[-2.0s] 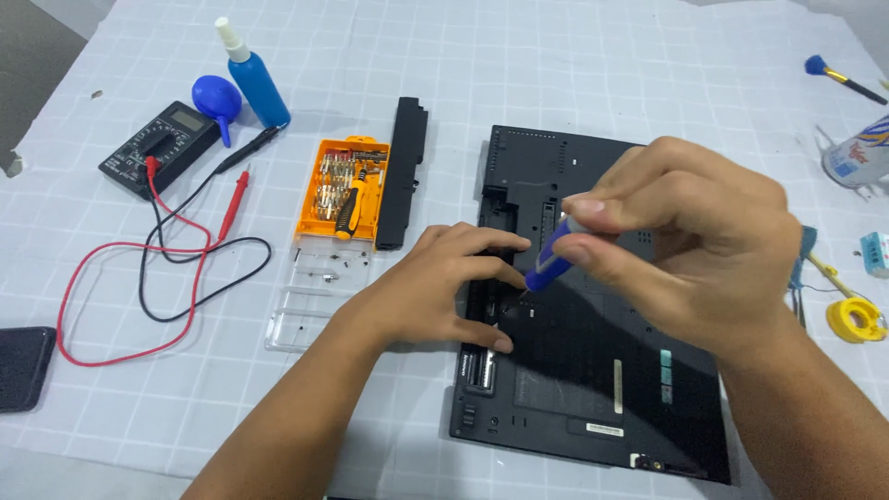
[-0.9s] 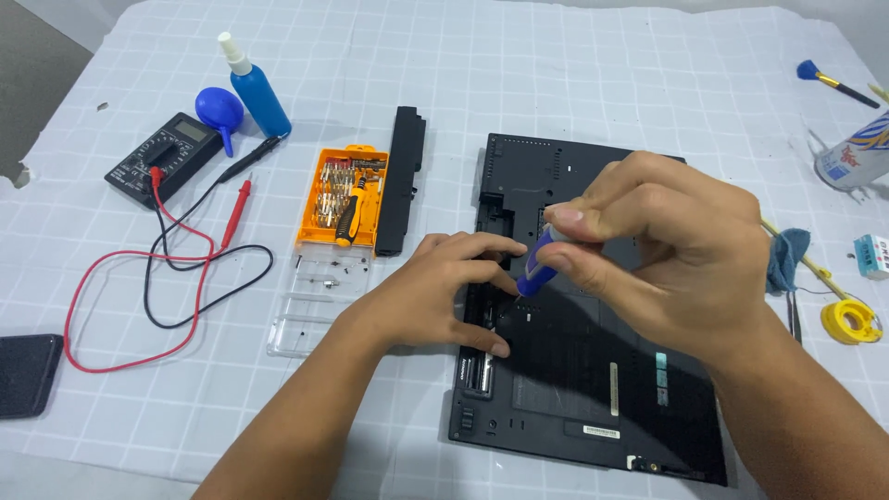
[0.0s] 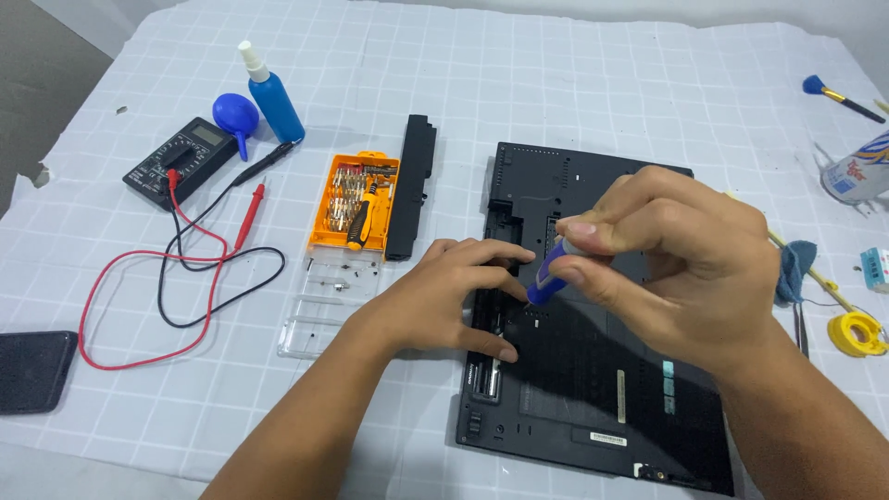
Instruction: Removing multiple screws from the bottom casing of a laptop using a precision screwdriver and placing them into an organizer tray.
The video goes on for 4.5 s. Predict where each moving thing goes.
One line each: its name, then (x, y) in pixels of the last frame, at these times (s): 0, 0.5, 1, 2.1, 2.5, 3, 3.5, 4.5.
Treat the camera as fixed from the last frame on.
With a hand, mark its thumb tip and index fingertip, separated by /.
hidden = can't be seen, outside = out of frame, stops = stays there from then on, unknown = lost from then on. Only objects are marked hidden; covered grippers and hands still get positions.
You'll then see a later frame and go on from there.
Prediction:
blue precision screwdriver: (547, 281) (541, 282) (539, 283) (534, 281) (534, 278) (539, 275) (528, 277) (535, 282)
left hand: (511, 361)/(528, 306) (512, 364)/(522, 309) (510, 362)/(523, 307) (511, 364)/(524, 307) (511, 362)/(526, 309) (535, 293)/(550, 289) (543, 312)/(536, 281) (543, 320)/(516, 295)
right hand: (555, 263)/(580, 243) (548, 276)/(562, 247) (554, 282)/(567, 246) (539, 274)/(569, 258) (543, 275)/(568, 255) (543, 276)/(563, 242) (553, 273)/(541, 243) (553, 273)/(562, 234)

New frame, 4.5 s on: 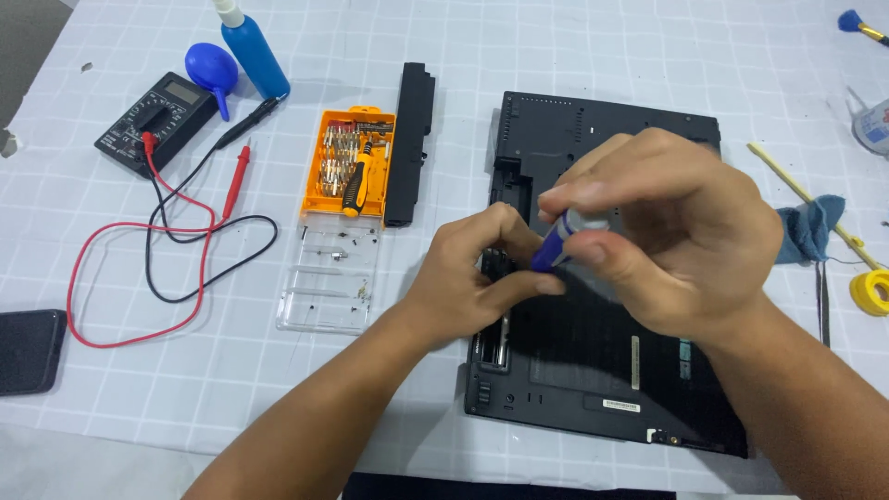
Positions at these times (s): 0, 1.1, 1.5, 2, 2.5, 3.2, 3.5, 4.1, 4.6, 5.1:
blue precision screwdriver: (551, 249) (555, 253) (559, 247) (562, 247) (555, 249) (556, 251) (563, 245) (569, 232) (560, 240) (563, 240)
left hand: (559, 289)/(528, 262) (553, 280)/(545, 262) (537, 257)/(564, 256) (543, 264)/(565, 259) (538, 261)/(560, 246) (538, 262)/(540, 249) (501, 266)/(519, 261) (516, 296)/(524, 287) stops
right hand: (576, 239)/(586, 194) (568, 248)/(575, 204) (610, 223)/(573, 203) (623, 216)/(594, 206) (578, 236)/(574, 209) (569, 234)/(574, 199) (585, 248)/(579, 209) (613, 197)/(583, 156) (573, 241)/(563, 204) (582, 220)/(577, 190)

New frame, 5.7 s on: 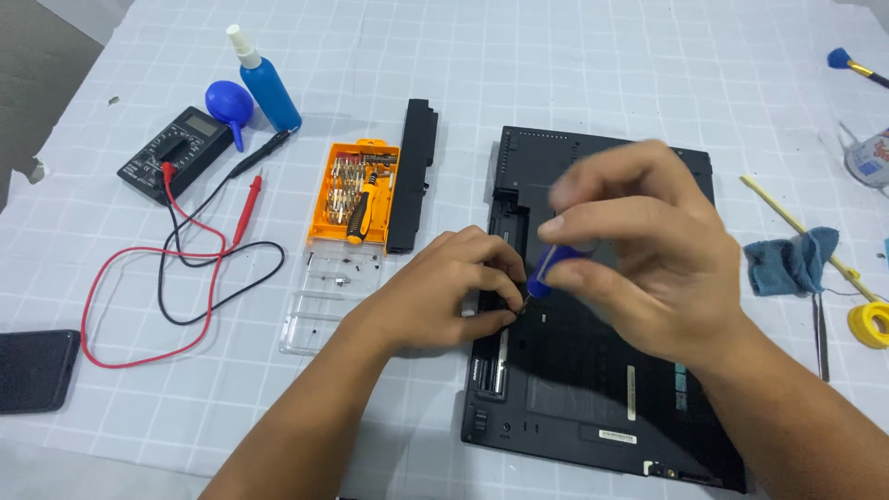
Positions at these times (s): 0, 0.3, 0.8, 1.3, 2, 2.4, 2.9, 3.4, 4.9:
blue precision screwdriver: (546, 274) (548, 278) (551, 258) (553, 265) (543, 279) (542, 273) (550, 269) (548, 269) (610, 216)
right hand: (553, 272)/(552, 232) (564, 289)/(557, 238) (579, 225)/(570, 198) (600, 231)/(588, 208) (563, 265)/(568, 238) (558, 258)/(574, 217) (599, 233)/(580, 209) (601, 237)/(574, 212) (674, 185)/(696, 136)

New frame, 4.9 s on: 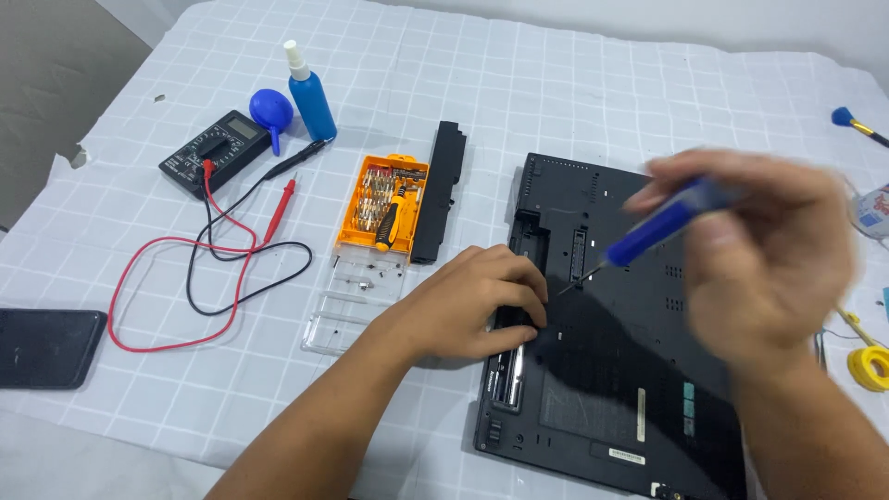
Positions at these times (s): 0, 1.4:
blue precision screwdriver: (640, 240) (701, 259)
left hand: (532, 335)/(541, 330) (534, 305)/(518, 327)
right hand: (703, 216)/(725, 174) (771, 216)/(767, 202)

